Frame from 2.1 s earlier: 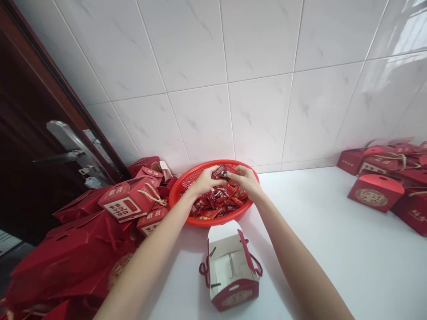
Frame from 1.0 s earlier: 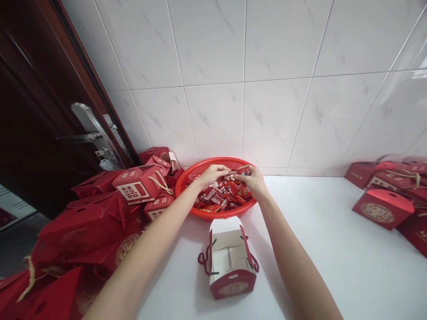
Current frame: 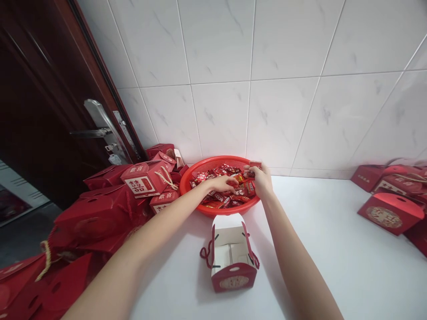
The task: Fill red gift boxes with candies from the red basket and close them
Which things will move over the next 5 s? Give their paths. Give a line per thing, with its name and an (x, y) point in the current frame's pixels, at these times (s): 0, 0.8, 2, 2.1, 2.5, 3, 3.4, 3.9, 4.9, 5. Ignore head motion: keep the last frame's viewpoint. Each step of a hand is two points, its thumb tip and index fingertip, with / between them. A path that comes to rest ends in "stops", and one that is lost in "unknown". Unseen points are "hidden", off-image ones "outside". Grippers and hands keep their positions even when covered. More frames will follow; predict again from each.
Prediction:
right hand: (250, 168)/(251, 164) (250, 167)/(250, 163) (250, 164)/(250, 164) (251, 166)/(251, 165) (250, 167)/(252, 165) (248, 165)/(250, 164) (246, 164)/(248, 164) (238, 167)/(241, 168) (245, 162)/(246, 165) (244, 162)/(245, 164)

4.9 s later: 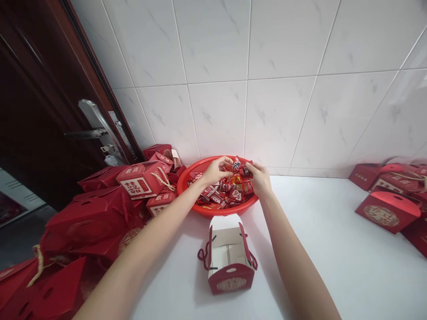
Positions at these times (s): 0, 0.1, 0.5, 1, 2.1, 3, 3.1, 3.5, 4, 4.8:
left hand: (234, 175)/(231, 165) (234, 173)/(230, 163) (239, 185)/(235, 176) unknown

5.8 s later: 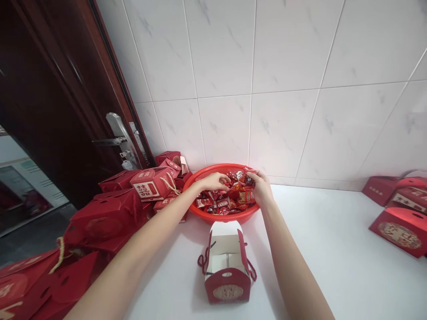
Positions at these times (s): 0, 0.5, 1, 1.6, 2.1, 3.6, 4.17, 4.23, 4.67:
left hand: (229, 191)/(231, 184) (225, 190)/(233, 189) (226, 190)/(229, 190) (223, 179)/(228, 179) (224, 188)/(229, 181) (226, 182)/(223, 176) (229, 186)/(227, 186) (229, 186)/(226, 186) (219, 175)/(221, 177)

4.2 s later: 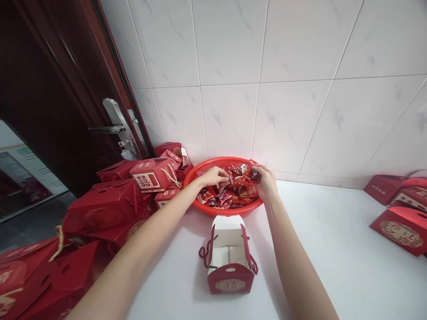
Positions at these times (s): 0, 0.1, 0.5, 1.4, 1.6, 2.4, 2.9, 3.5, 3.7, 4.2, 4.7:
left hand: (231, 180)/(229, 179) (231, 180)/(228, 180) (221, 168)/(223, 171) (230, 179)/(229, 171) (230, 181)/(230, 169) (241, 169)/(237, 174) (246, 175)/(243, 167) (248, 177)/(246, 172) (243, 170)/(244, 171) (233, 201)/(239, 198) (239, 187)/(241, 183)
right hand: (252, 167)/(255, 167) (252, 167)/(255, 167) (252, 167)/(255, 167) (251, 166)/(256, 168) (251, 166)/(256, 168) (247, 169)/(249, 168) (248, 166)/(251, 166) (245, 166)/(246, 169) (247, 165)/(249, 168) (253, 164)/(255, 165) (254, 162)/(254, 165)

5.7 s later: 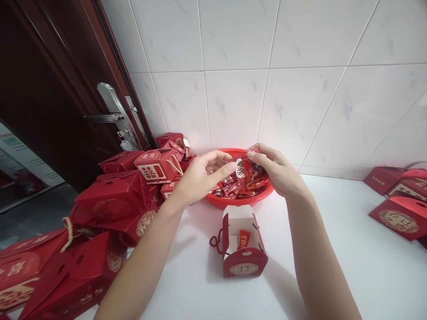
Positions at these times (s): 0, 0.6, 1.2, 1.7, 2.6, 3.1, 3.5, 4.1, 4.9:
red gift box with cord handles: (243, 244) (243, 244) (243, 244) (243, 244) (242, 250) (238, 247) (237, 248) (239, 256) (243, 258)
handful of red wrapped candies: (251, 164) (269, 163) (252, 167) (246, 174) (232, 237) (237, 254) stops
left hand: (240, 165)/(237, 162) (247, 205)/(252, 204) (252, 174)/(246, 162) (244, 187)/(247, 189) (216, 231)/(219, 230) (212, 232)/(221, 224) (214, 230)/(224, 223) (223, 224)/(236, 224) (235, 226)/(240, 232)
right hand: (247, 151)/(250, 162) (259, 150)/(263, 162) (238, 161)/(257, 175) (238, 166)/(239, 173) (232, 233)/(230, 227) (243, 226)/(248, 223) (240, 224)/(240, 223) (259, 245)/(263, 249) (281, 249)/(273, 233)

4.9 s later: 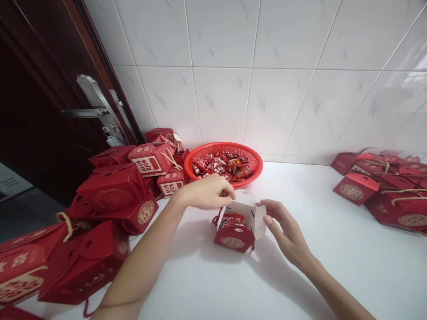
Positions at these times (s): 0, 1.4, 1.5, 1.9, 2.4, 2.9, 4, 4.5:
red gift box with cord handles: (238, 226) (258, 228) (257, 229) (258, 229) (259, 227) (261, 226) (265, 225) (277, 218)
left hand: (230, 202)/(234, 208) (257, 211)/(259, 202) (264, 208)/(257, 213) (263, 226)/(254, 220) (262, 226)/(256, 218) (265, 224)/(261, 222) (262, 201)/(272, 203) (271, 200)/(284, 181)
right hand: (266, 214)/(260, 205) (266, 220)/(265, 207) (266, 218)/(265, 205) (271, 212)/(264, 209) (278, 207)/(271, 206) (271, 219)/(265, 214) (280, 203)/(276, 200) (271, 190)/(269, 175)

